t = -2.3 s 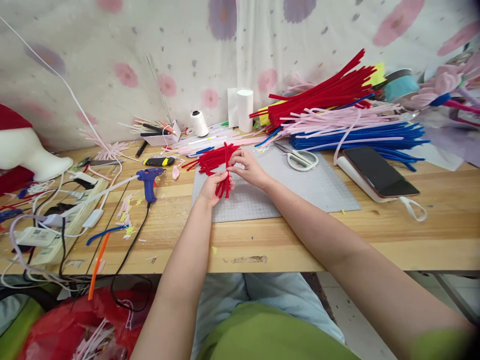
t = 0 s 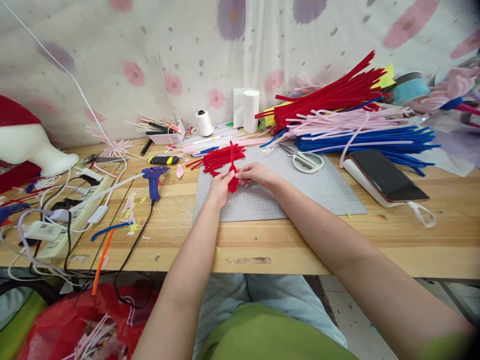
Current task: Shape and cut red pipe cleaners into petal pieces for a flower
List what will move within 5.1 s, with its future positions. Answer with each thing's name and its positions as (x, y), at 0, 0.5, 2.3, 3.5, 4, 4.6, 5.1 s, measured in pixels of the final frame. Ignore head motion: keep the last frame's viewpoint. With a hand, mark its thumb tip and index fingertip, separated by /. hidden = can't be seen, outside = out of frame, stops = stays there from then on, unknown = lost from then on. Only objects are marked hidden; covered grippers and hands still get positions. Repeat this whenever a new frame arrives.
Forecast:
red pipe cleaner petal piece: (233, 180) (238, 178) (239, 182) (238, 178) (238, 179) (240, 177) (241, 174)
right hand: (232, 176)/(237, 179) (240, 164)/(244, 168) (237, 168)/(241, 170) (236, 163)/(243, 166) (237, 168)/(238, 170) (243, 163)/(239, 165) (241, 164)/(242, 167)

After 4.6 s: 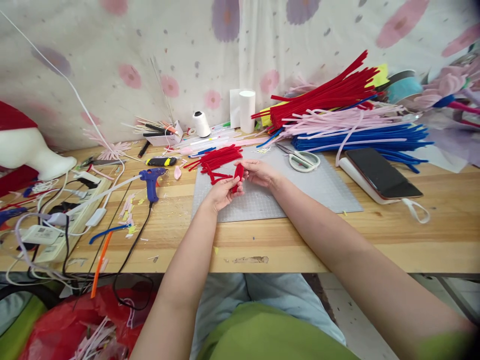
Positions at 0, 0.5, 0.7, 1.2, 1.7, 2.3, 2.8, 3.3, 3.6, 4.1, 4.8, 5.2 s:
red pipe cleaner petal piece: (238, 177) (238, 175) (239, 175) (239, 174) (240, 174) (238, 175) (238, 175) (237, 176) (238, 178) (219, 172) (223, 173) (223, 173)
left hand: (238, 178)/(242, 179) (238, 177)/(242, 177) (239, 176)/(242, 177) (244, 176)/(246, 176) (244, 175)/(246, 176) (242, 176)/(245, 177) (243, 177)/(244, 178) (239, 175)/(241, 177) (244, 177)/(245, 178) (224, 169)/(227, 168) stops
right hand: (240, 163)/(237, 165) (238, 164)/(239, 167) (238, 164)/(239, 165) (239, 161)/(243, 163) (239, 161)/(245, 164) (240, 158)/(240, 166) (235, 163)/(237, 167) (233, 164)/(236, 168) (230, 165)/(233, 170) (225, 175)/(229, 176) (227, 177)/(229, 175) (228, 173)/(229, 177)

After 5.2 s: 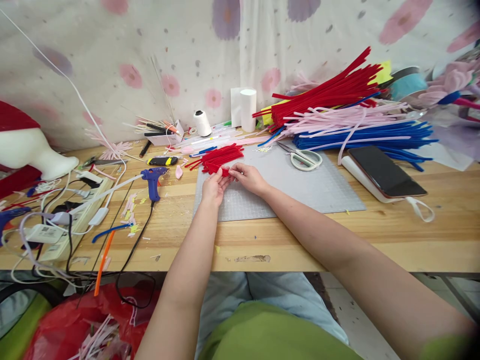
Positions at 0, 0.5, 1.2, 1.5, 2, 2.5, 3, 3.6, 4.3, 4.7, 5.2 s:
red pipe cleaner petal piece: (224, 172) (224, 173) (223, 172) (223, 172) (224, 174) (224, 174) (225, 174) (223, 173) (237, 178) (237, 176) (229, 172)
left hand: (222, 168)/(225, 167) (222, 168)/(224, 166) (226, 170)/(227, 168) (227, 170)/(227, 169) (224, 170)/(224, 170) (225, 170)/(225, 170) (227, 172)/(227, 171) (226, 173)/(228, 174) (237, 176)/(243, 179) (237, 180)/(241, 181) (229, 176)/(232, 176)
right hand: (229, 172)/(230, 176) (228, 173)/(231, 178) (228, 175)/(231, 178) (229, 177)/(231, 177) (230, 177)/(229, 175) (230, 176)/(229, 175) (231, 178)/(230, 175) (227, 181)/(227, 177) (234, 165)/(241, 170) (235, 163)/(240, 166) (235, 180)/(232, 178)

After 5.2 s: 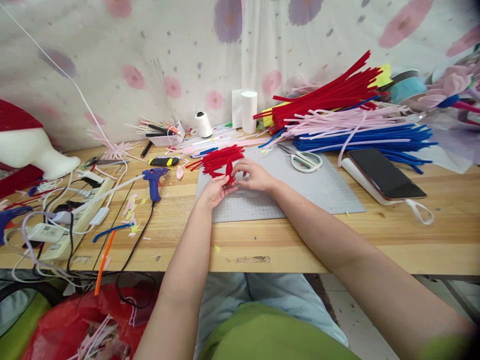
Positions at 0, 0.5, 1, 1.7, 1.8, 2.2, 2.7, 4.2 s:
left hand: (230, 177)/(233, 177) (232, 180)/(233, 177) (233, 182)/(235, 178) (235, 181)/(237, 179) (236, 181)/(237, 180) (238, 180)/(239, 180) (236, 175)/(238, 178) (237, 175)/(245, 179)
right hand: (235, 181)/(232, 179) (234, 181)/(230, 179) (233, 181)/(230, 180) (232, 178)/(232, 178) (232, 178)/(233, 177) (231, 176)/(235, 170) (234, 164)/(238, 167) (235, 173)/(234, 171)

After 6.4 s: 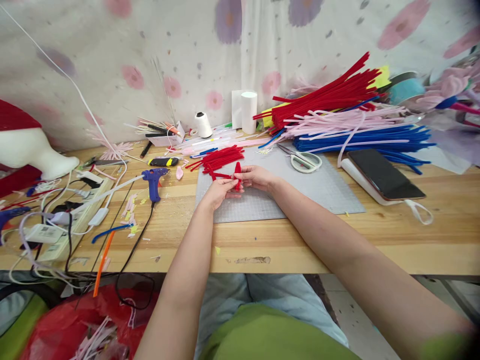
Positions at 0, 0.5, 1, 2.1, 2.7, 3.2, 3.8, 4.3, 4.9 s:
left hand: (240, 180)/(241, 183) (241, 184)/(238, 180) (237, 177)/(239, 173) (241, 178)/(243, 181) (241, 177)/(241, 180) (239, 177)/(241, 178) (236, 177)/(237, 171) (236, 172)/(241, 173) (237, 174)/(237, 175)
right hand: (235, 176)/(236, 178) (241, 168)/(241, 168) (239, 171)/(240, 172) (233, 174)/(237, 174) (236, 175)/(239, 171) (233, 170)/(231, 180) (232, 174)/(235, 179) stops

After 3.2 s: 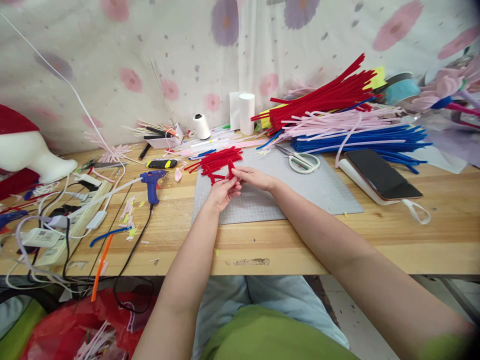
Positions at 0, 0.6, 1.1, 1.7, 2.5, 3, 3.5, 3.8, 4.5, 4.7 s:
left hand: (238, 178)/(239, 180) (235, 179)/(236, 172) (235, 174)/(239, 175) (235, 176)/(236, 177) (239, 180)/(237, 182) (241, 183)/(240, 184) (240, 182)/(241, 183) (237, 179)/(240, 180) (228, 174)/(230, 172) (229, 173)/(230, 173)
right hand: (231, 172)/(230, 182) (230, 176)/(233, 181) (231, 174)/(236, 178) (231, 177)/(234, 181) (235, 177)/(238, 180) (234, 177)/(236, 175) (232, 176)/(235, 173) (234, 172)/(238, 170) (230, 176)/(232, 177) (232, 175)/(233, 177)

